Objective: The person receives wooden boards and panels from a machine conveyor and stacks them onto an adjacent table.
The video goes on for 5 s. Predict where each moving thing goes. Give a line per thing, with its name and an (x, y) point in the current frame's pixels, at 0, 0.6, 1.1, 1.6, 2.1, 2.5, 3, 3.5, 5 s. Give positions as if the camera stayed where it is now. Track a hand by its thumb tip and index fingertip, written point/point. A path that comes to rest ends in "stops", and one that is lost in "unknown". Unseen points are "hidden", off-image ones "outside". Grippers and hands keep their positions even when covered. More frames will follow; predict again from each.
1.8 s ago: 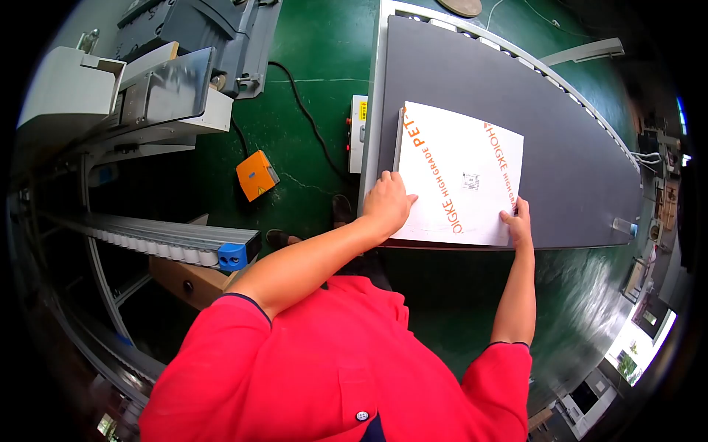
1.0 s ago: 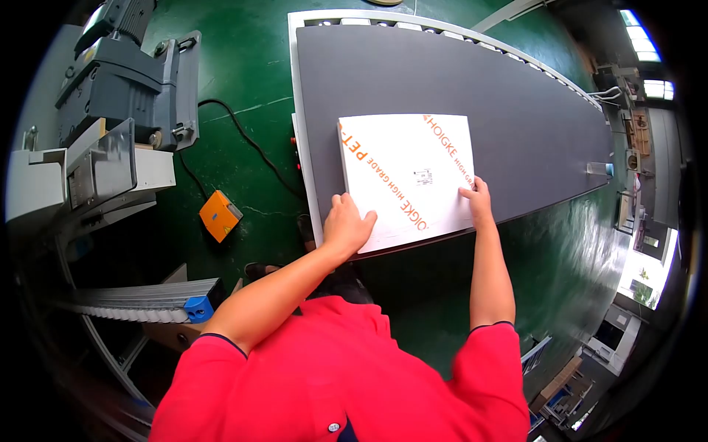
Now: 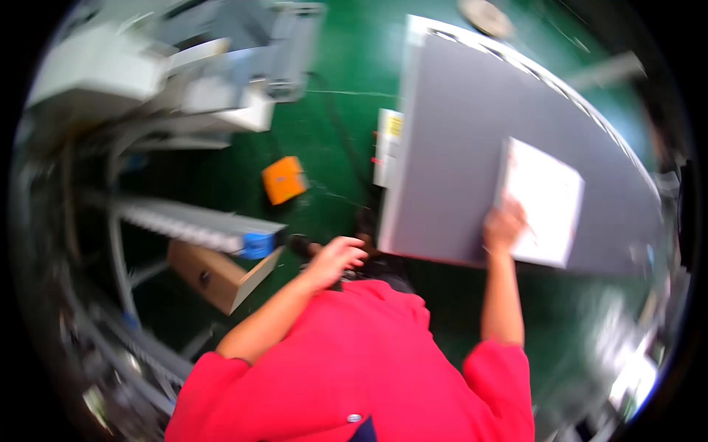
small square white panel: (542, 202) hidden hidden hidden hidden hidden hidden (602, 294) (602, 294)
long white PET-G panel: hidden (68, 240) (68, 240) (68, 240) (87, 248) (110, 246) (127, 251) (132, 254) (110, 168)
left hand: (356, 249)/(359, 244) (276, 287)/(285, 282) (192, 333)/(201, 331) (116, 332)/(126, 331) (108, 310)/(118, 302) (123, 319)/(135, 317) (156, 338)/(166, 333) (147, 346)/(159, 340) (72, 147)/(78, 155)
right hand: (498, 205)/(506, 188) (509, 176)/(519, 161) (242, 171)/(236, 154) (119, 206)/(120, 197) (112, 170)/(123, 164) (113, 179)/(116, 177) (157, 168)/(159, 173) (187, 205)/(194, 194) (153, 296)/(167, 283)

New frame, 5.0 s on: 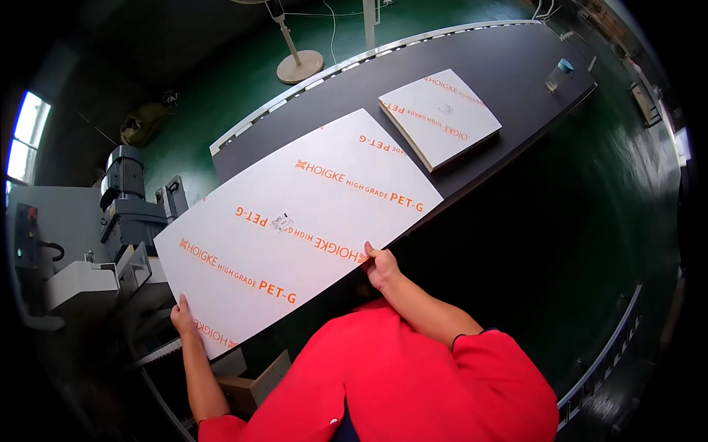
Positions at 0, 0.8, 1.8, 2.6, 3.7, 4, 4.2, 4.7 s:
small square white panel: (440, 115) (440, 115) (467, 120) (462, 119) (374, 138) (282, 202) (271, 208) (267, 207)
long white PET-G panel: (293, 227) (296, 201) (332, 169) stops
left hand: (181, 295)/(188, 301) (215, 235)/(214, 241) (461, 147)/(441, 132) (452, 157)/(433, 135) (323, 166)/(313, 164) (239, 230)/(232, 227) (231, 235)/(224, 232) (228, 229)/(221, 231)
right hand: (365, 243)/(363, 239) (350, 258)/(362, 253) (500, 115)/(507, 121) (498, 117)/(497, 122) (441, 145)/(435, 130) (330, 202)/(329, 188) (315, 211)/(314, 196) (310, 207)/(319, 193)

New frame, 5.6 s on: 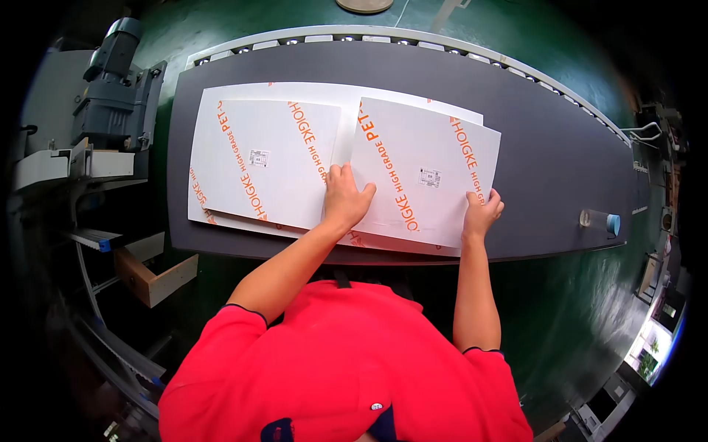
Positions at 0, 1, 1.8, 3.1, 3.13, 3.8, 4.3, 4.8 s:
left hand: (370, 184)/(349, 168) (265, 252)/(249, 236) (167, 342)/(170, 340) (147, 319)/(153, 319) (147, 319)/(152, 318) (93, 326)/(98, 323) (74, 325)/(80, 324) (65, 312)/(71, 308)
right hand: (471, 193)/(490, 190) (455, 213)/(473, 204) (95, 247)/(94, 241) (78, 242)/(80, 241) (78, 241)/(80, 240) (78, 243)/(79, 241) (83, 240)/(85, 237) (82, 248)/(83, 244)

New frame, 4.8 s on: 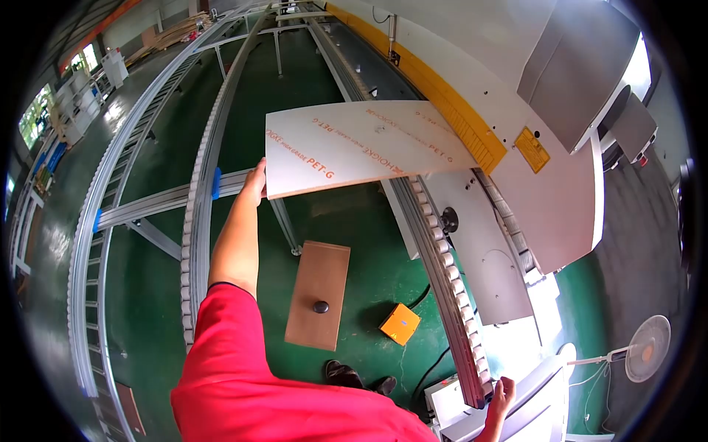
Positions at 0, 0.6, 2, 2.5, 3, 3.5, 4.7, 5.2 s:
long white PET-G panel: (365, 144) (455, 232) (516, 391) outside outside outside outside hidden
left hand: (265, 158)/(268, 170) (284, 213)/(287, 218) unknown
right hand: (500, 382)/(501, 380) (501, 313)/(497, 311) (516, 380)/(513, 370) outside/(496, 436) outside/(490, 437) outside (282, 416)/(284, 409) (231, 191)/(236, 191)

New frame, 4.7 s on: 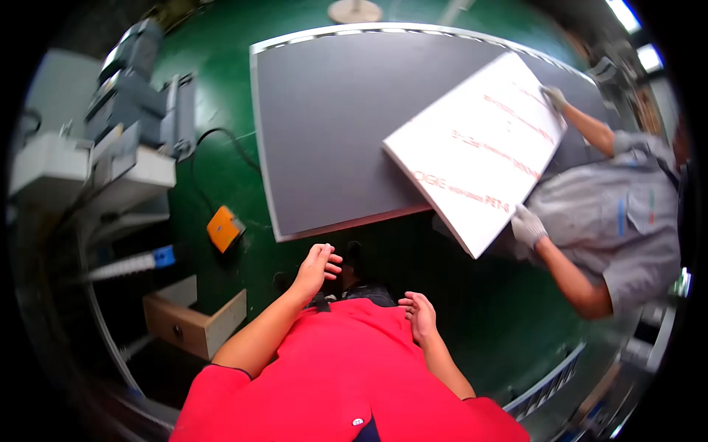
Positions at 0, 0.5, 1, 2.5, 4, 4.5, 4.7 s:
long white PET-G panel: hidden hidden hidden hidden (49, 335) (83, 345) (114, 359)
left hand: (324, 246)/(332, 250) (178, 364)/(190, 361) (160, 388)/(169, 384) unknown
right hand: (416, 293)/(407, 292) (160, 293)/(161, 288) (135, 354)/(136, 351) (40, 271)/(44, 271) (71, 232)/(74, 235) (127, 220)/(128, 217) (184, 224)/(183, 215)

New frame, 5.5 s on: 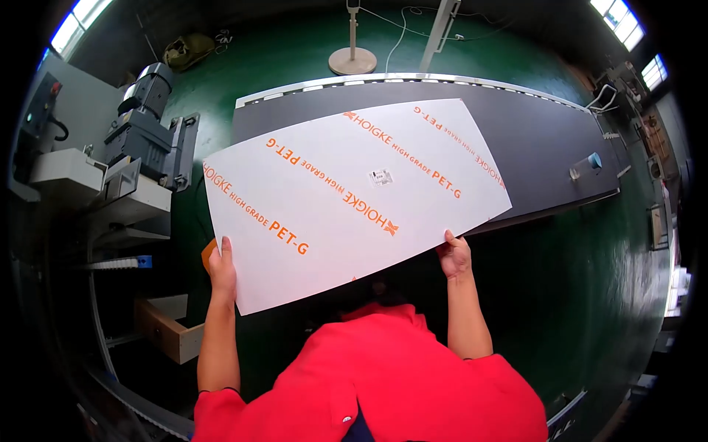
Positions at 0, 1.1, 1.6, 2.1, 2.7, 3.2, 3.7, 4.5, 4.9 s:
long white PET-G panel: (354, 193) (281, 188) (60, 263) stops
left hand: (222, 241)/(233, 245) (203, 266)/(188, 262) (246, 414)/(249, 415) (192, 441)/(199, 440) (133, 433)/(139, 430) unknown
right hand: (444, 232)/(445, 220) (408, 258)/(410, 260) (233, 272)/(233, 263) (106, 337)/(104, 332) (56, 299)/(56, 297) (43, 295)/(43, 294) (44, 298)/(47, 296) (49, 278)/(52, 283) (54, 270)/(56, 270)

